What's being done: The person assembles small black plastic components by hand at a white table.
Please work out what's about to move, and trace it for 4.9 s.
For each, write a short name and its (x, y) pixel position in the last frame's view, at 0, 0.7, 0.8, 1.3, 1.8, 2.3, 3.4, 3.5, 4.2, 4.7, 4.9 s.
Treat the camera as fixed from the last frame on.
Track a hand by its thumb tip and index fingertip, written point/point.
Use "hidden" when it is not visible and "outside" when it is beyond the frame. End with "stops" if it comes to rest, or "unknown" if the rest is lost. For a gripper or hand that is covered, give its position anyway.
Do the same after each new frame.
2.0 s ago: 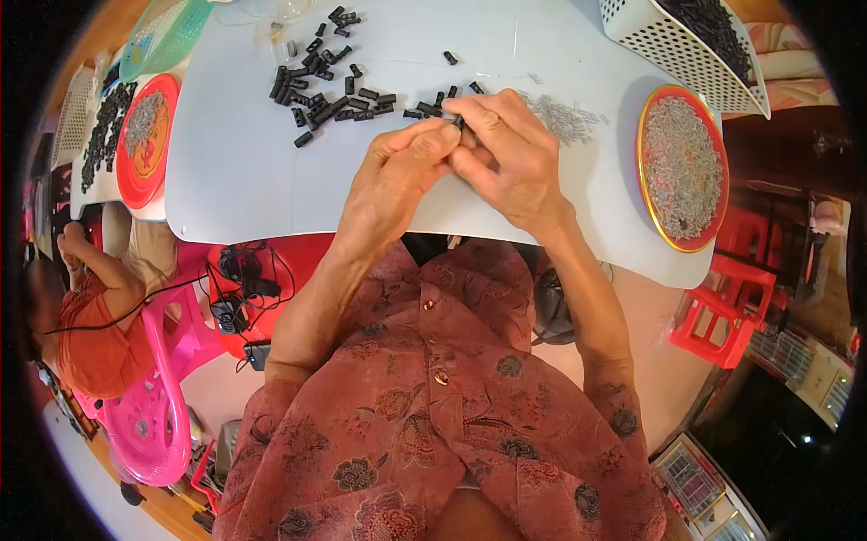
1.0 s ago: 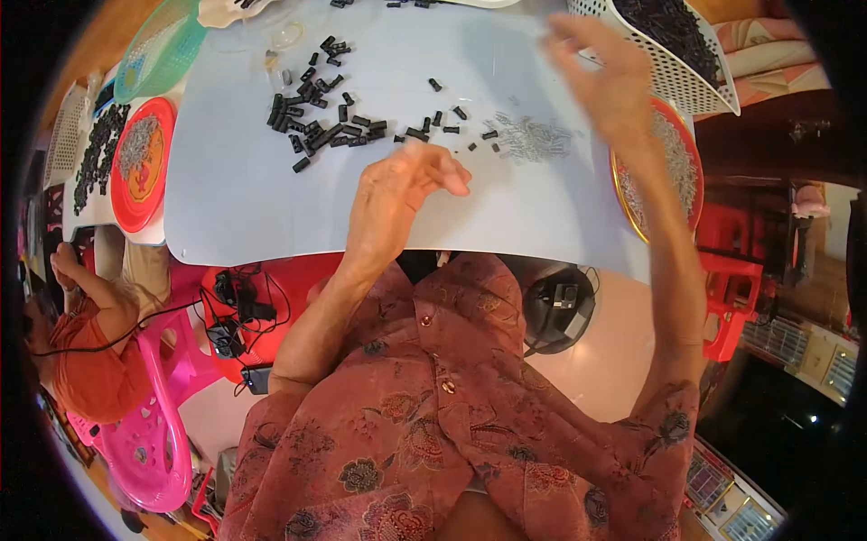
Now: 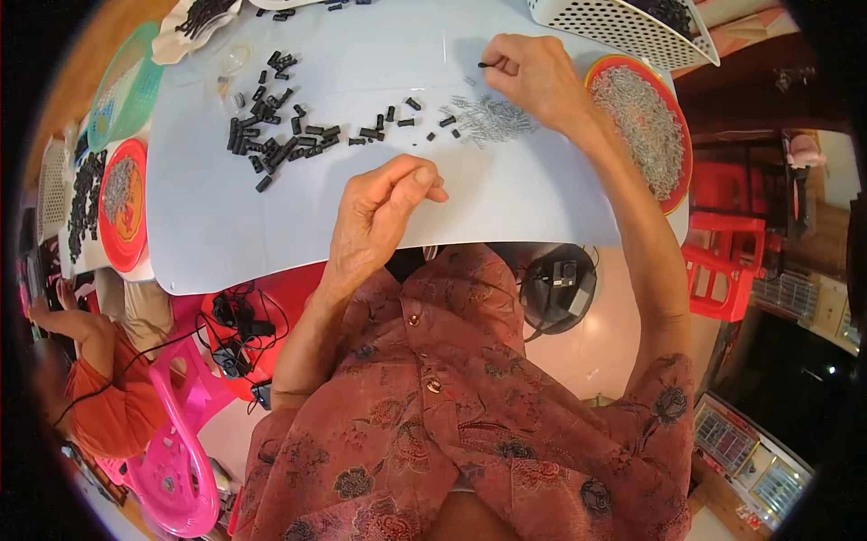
small black plastic insert: (488, 64) (477, 34) stops
black plastic cylindrical housing: hidden hidden hidden hidden hidden (341, 113) (368, 185) (369, 184) (375, 167) (383, 161) (385, 160)
left hand: (426, 173)/(434, 187) (430, 173)/(441, 186) (429, 180)/(441, 188) (336, 141)/(352, 139) (293, 118)/(296, 103) (330, 120)/(339, 104) (353, 182)/(380, 170) (356, 181)/(382, 168) (365, 175)/(385, 166) (381, 171)/(396, 161) (382, 172)/(398, 161)
right hand: (495, 72)/(495, 61) (463, 83)/(458, 74) (440, 97)/(431, 84) (429, 145)/(419, 137) (418, 157)/(397, 144) (424, 152)/(412, 145) (419, 148)/(415, 142) (419, 147)/(415, 141) (422, 142)/(413, 132) (411, 150)/(399, 144) (408, 147)/(392, 147)

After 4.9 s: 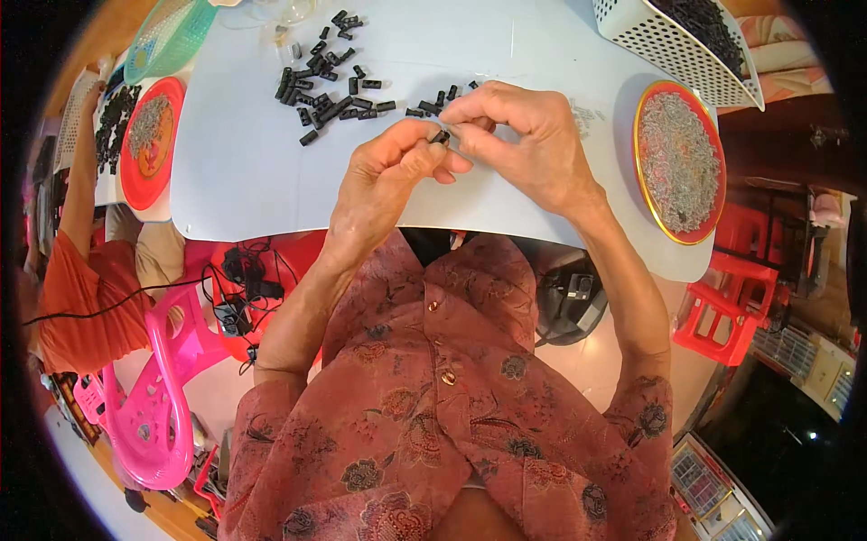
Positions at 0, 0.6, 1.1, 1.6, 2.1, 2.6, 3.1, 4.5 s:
small black plastic insert: (561, 25) (561, 25) (509, 52) (459, 82) (435, 101) (437, 103) (444, 109) (447, 97)
black plastic cylindrical housing: (440, 137) (442, 126) (451, 136) (442, 115) (438, 113) (444, 115) stops
left hand: (436, 147)/(452, 141) (435, 138)/(453, 130) (446, 147)/(458, 136) (431, 124)/(457, 127) (429, 124)/(462, 131) (431, 123)/(464, 136) stops
right hand: (468, 127)/(452, 124) (528, 26)/(527, 19) (538, 17)/(542, 10) (473, 85)/(459, 79) (455, 100)/(442, 91) (460, 101)/(445, 93) (458, 106)/(447, 101) (465, 120)/(456, 83)

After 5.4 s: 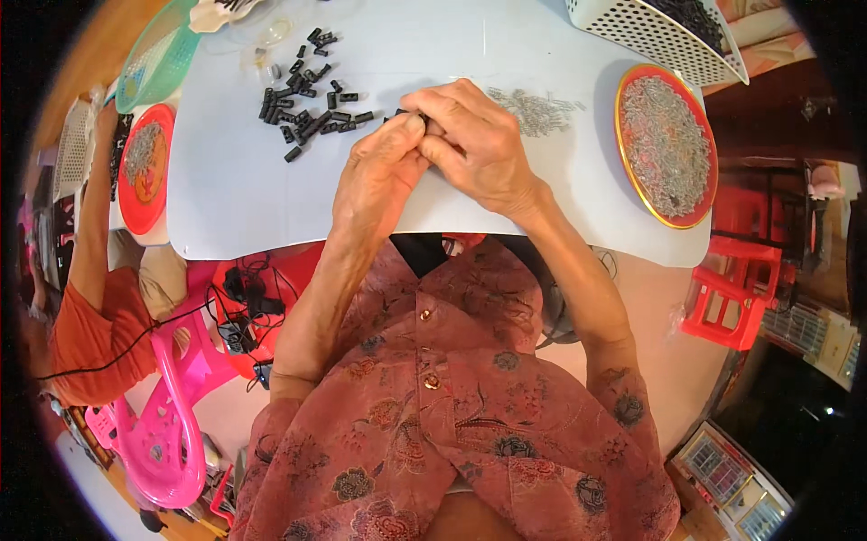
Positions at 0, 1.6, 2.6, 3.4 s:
black plastic cylindrical housing: hidden hidden (426, 125) (455, 133)
left hand: (404, 123)/(428, 123) (424, 150)/(450, 172) (408, 157)/(408, 127) (455, 146)/(467, 142)
right hand: (427, 136)/(414, 104) (563, 13)/outside (436, 136)/(432, 120) (579, 103)/(581, 104)

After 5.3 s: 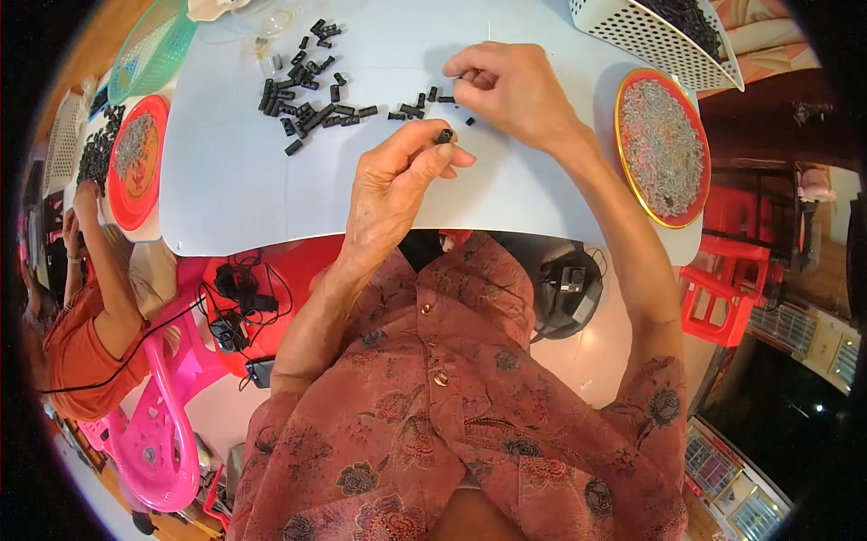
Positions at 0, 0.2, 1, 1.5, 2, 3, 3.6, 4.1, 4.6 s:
black plastic cylindrical housing: (367, 111) (367, 111) (367, 111) (367, 111) (367, 111) (367, 111) (367, 111) (367, 111) (430, 92)
left hand: (447, 151)/(455, 137) (448, 149)/(457, 137) (445, 143)/(461, 138) (447, 146)/(462, 144) (433, 139)/(450, 132) (426, 131)/(449, 142) (456, 155)/(464, 176) (467, 161)/(469, 176) (442, 152)/(453, 155)
right hand: (463, 86)/(463, 83) (463, 108)/(453, 103) (456, 121)/(449, 116) (467, 142)/(454, 116) (447, 148)/(436, 107) (447, 150)/(454, 115) (503, 58)/(501, 46) (395, 99)/(389, 94) (443, 107)/(446, 94)

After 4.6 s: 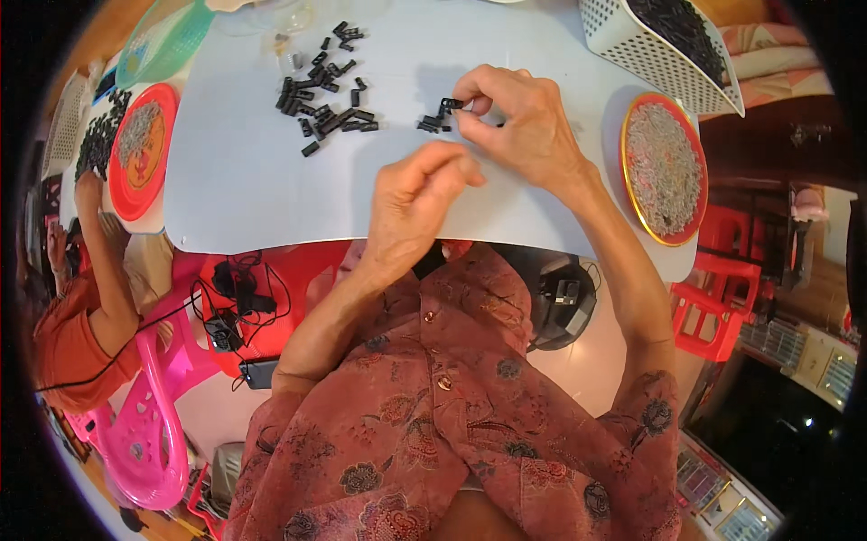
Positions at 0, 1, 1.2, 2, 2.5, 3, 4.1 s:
black plastic cylindrical housing: (454, 104) (473, 145) (468, 144) (469, 149) (471, 147) (474, 154) (471, 145)
small metal spring: hidden hidden hidden (489, 90) (476, 137) hidden hidden
left hand: (462, 165)/(471, 167) (475, 158)/(478, 148) (473, 154)/(476, 144) (478, 164)/(479, 157) (479, 160)/(485, 150) (482, 167)/(484, 167) (471, 158)/(479, 147)
right hand: (464, 120)/(469, 107) (522, 100)/(522, 98) (523, 107)/(524, 105) (516, 113)/(503, 103) (498, 142)/(482, 135) (499, 154)/(484, 142) (514, 129)/(511, 122)

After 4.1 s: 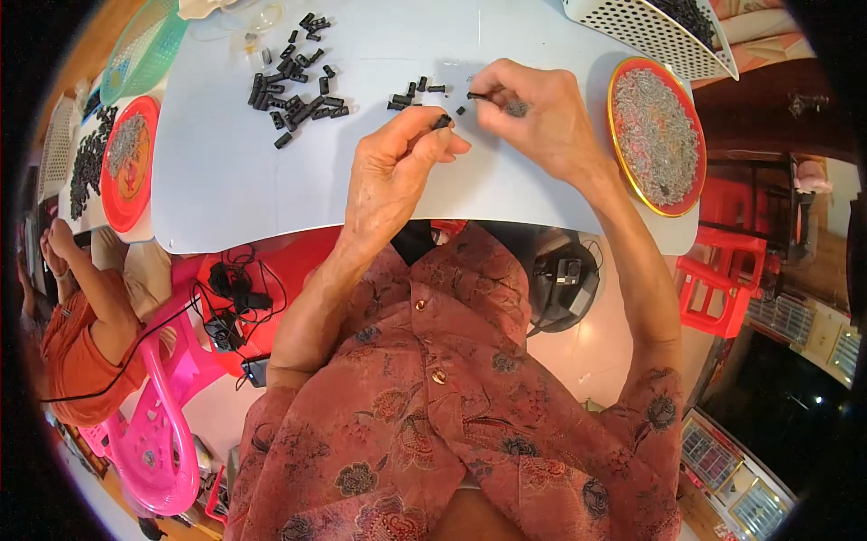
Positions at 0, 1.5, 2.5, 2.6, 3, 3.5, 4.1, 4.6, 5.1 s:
black plastic cylindrical housing: (442, 122) (442, 115) (445, 126) (443, 127) (436, 131) outside hidden hidden hidden
black plastic cylindrical housing: hidden hidden hidden hidden hidden (408, 94) (399, 101) (416, 85) (429, 109)
small black plastic insert: (477, 96) (447, 103) hidden hidden hidden hidden hidden hidden hidden
left hand: (443, 135)/(453, 124) (434, 127)/(455, 130) (432, 116)/(450, 135) (434, 111)/(452, 135) (418, 112)/(432, 136) (426, 128)/(440, 151) (438, 149)/(446, 159) (423, 136)/(436, 144) (428, 131)/(426, 113)
right hand: (487, 102)/(484, 95) (455, 127)/(449, 94) (435, 133)/(440, 101) (436, 133)/(443, 100) (433, 147)/(440, 109) outside (416, 100)/(409, 92) (427, 100)/(424, 84) (437, 113)/(436, 101)

